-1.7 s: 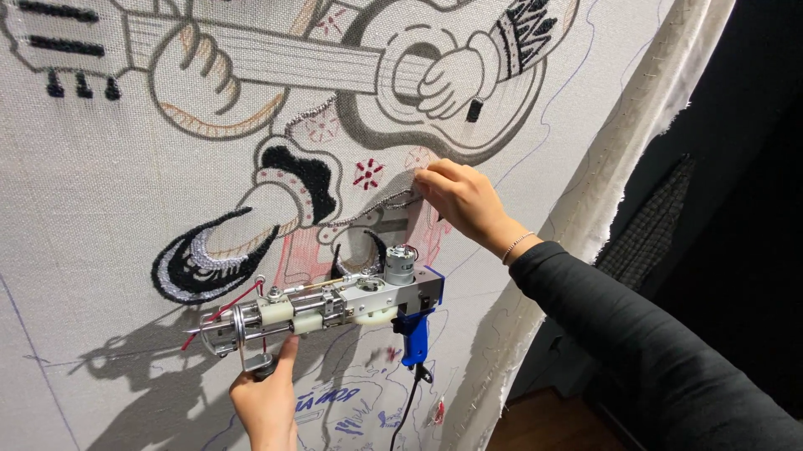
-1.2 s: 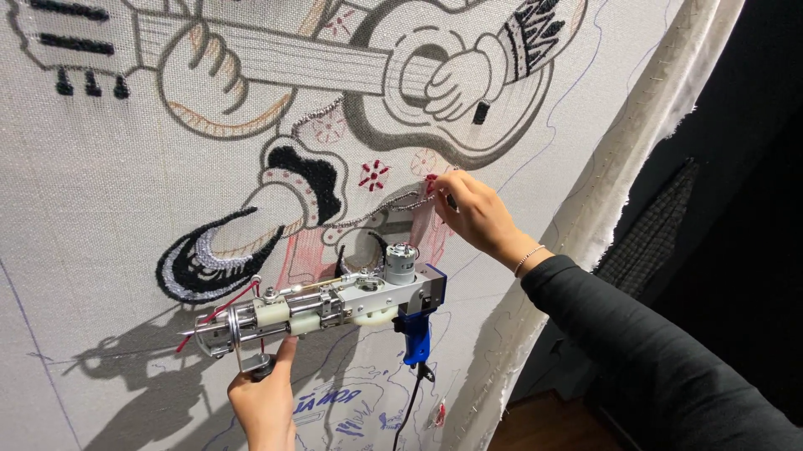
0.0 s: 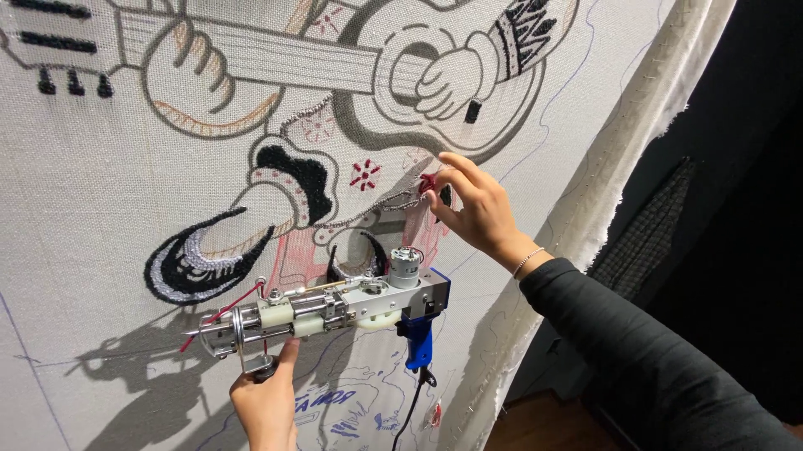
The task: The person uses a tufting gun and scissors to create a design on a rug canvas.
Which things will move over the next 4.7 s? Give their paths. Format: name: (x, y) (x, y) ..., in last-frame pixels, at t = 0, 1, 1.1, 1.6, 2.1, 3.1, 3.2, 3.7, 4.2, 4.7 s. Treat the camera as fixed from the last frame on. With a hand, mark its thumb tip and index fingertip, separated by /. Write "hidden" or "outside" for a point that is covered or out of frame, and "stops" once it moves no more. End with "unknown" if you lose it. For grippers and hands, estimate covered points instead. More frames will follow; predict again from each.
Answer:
right hand: (433, 198)/(441, 182) (427, 210)/(430, 203) (419, 217)/(427, 204) (417, 178)/(417, 169) (426, 201)/(429, 193) (429, 189)/(435, 182) (429, 200)/(435, 193) (421, 181)/(426, 176) (465, 198)/(495, 168) (463, 199)/(489, 168)

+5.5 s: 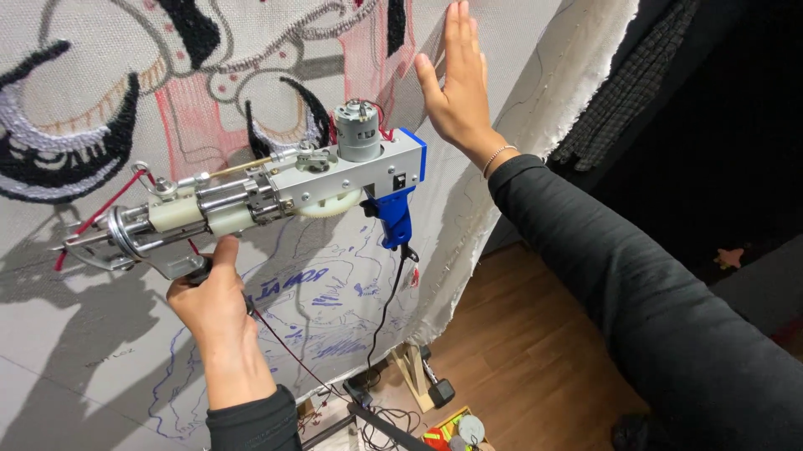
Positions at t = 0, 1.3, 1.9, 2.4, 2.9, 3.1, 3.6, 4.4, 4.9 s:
left hand: (231, 240)/(223, 259) (243, 243)/(240, 254) (241, 246)/(241, 265) (241, 249)/(242, 268) (237, 250)/(240, 272) (239, 250)/(240, 272) (242, 246)/(243, 268) (242, 248)/(242, 268) (240, 251)/(241, 275)
right hand: (424, 61)/(456, 6) (369, 11)/(376, 10) (398, 38)/(405, 27) (384, 21)/(385, 11) (403, 30)/(412, 18) (407, 35)/(415, 13) (385, 27)/(385, 7) (386, 30)/(388, 9) (399, 31)/(410, 19)

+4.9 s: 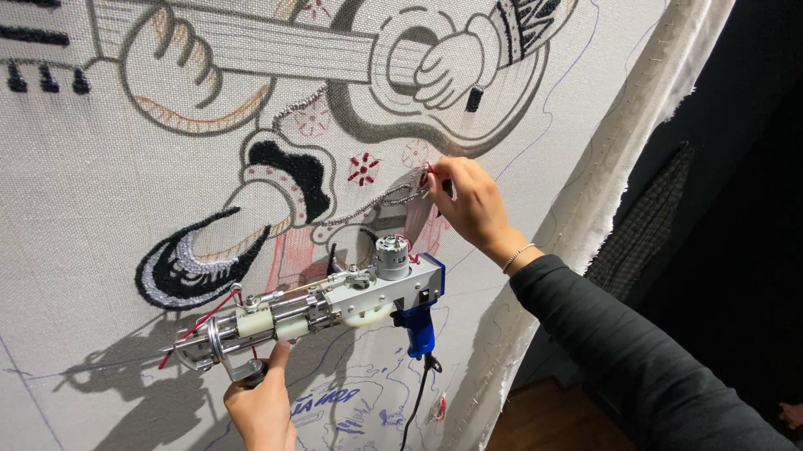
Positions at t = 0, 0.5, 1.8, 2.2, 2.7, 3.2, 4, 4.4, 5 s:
right hand: (432, 178)/(440, 170) (418, 166)/(425, 162) (433, 200)/(447, 182) (425, 179)/(433, 173) (435, 182)/(446, 178) (425, 174)/(435, 171) (427, 181)/(434, 175) (432, 184)/(442, 180) (427, 185)/(432, 174)

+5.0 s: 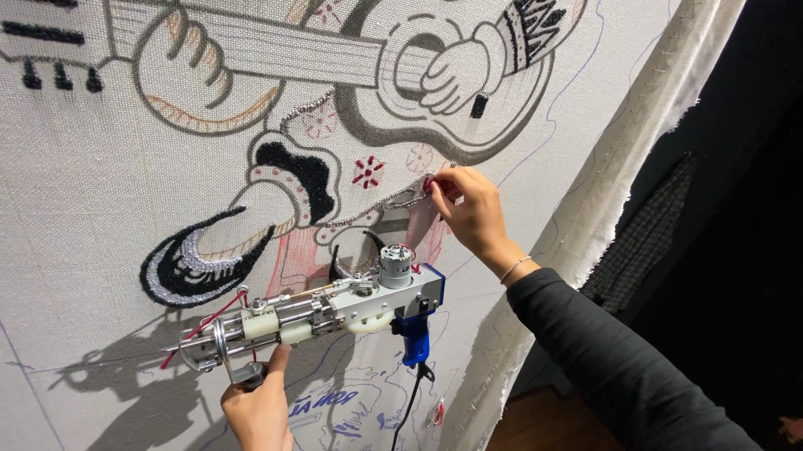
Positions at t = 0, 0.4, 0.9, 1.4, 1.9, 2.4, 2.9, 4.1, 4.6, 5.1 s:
silver tufting gun with blue handle: (330, 307) (331, 308) (330, 308) (330, 308) (330, 309) (328, 316) (326, 319) (323, 318) (322, 316) (314, 310)
left hand: (282, 350)/(280, 369) (281, 350)/(278, 367) (279, 351)/(278, 370) (279, 352)/(277, 368) (282, 352)/(279, 371) (278, 357)/(275, 369) (278, 359)/(273, 375) (275, 359)/(270, 375) (272, 359)/(268, 377) (269, 357)/(262, 371)
right hand: (432, 187)/(437, 177) (427, 183)/(436, 176) (436, 196)/(442, 187) (430, 187)/(441, 181) (436, 197)/(440, 183) (420, 179)/(428, 181) (425, 248)/(428, 248) (429, 175)/(434, 179) (437, 200)/(444, 195) (421, 177)/(431, 180)

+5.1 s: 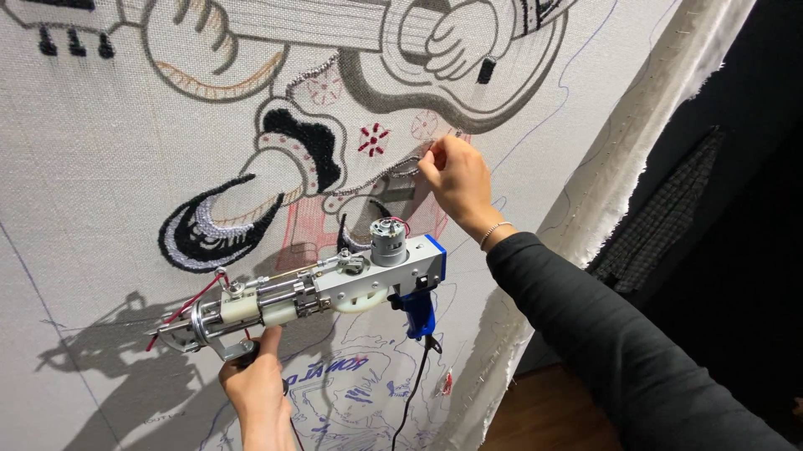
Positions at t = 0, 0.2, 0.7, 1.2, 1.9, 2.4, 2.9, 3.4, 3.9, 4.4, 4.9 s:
silver tufting gun with blue handle: (319, 286) (312, 285) (295, 278) (306, 271) (310, 269) (294, 269) (298, 270) (301, 270) stops
left hand: (275, 329)/(268, 342) (272, 327)/(266, 344) (263, 317)/(258, 327) (269, 310)/(261, 325) (267, 315)/(263, 331) (258, 316)/(255, 331) (261, 317)/(260, 330) (263, 317)/(260, 332) (261, 317)/(261, 331) (263, 317)/(261, 335) (262, 319)/(259, 339)
right hand: (425, 154)/(434, 157) (425, 158)/(437, 160) (447, 167)/(454, 164) (428, 162)/(433, 155) (433, 155)/(444, 159) (428, 150)/(436, 145) (429, 164)/(438, 169) (417, 147)/(424, 148) (445, 148)/(456, 152) (433, 147)/(435, 140) (435, 154)/(443, 148)

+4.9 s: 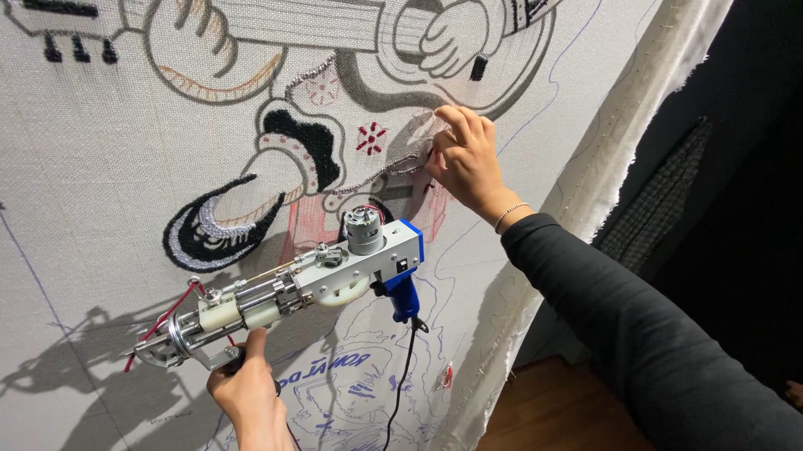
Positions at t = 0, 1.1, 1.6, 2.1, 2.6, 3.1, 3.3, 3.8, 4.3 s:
left hand: (259, 330)/(256, 351) (262, 327)/(259, 346) (263, 326)/(260, 344) (265, 324)/(260, 331) (266, 327)/(260, 334) (267, 328)/(261, 333) (266, 325)/(262, 337) (266, 328)/(262, 344) (270, 326)/(266, 343)
right hand: (434, 156)/(442, 149) (432, 161)/(432, 147) (433, 159)/(427, 145) (426, 157)/(421, 145) (446, 172)/(448, 162) (436, 165)/(431, 155) (432, 160)/(429, 153) (446, 164)/(450, 155) (437, 160)/(438, 151)

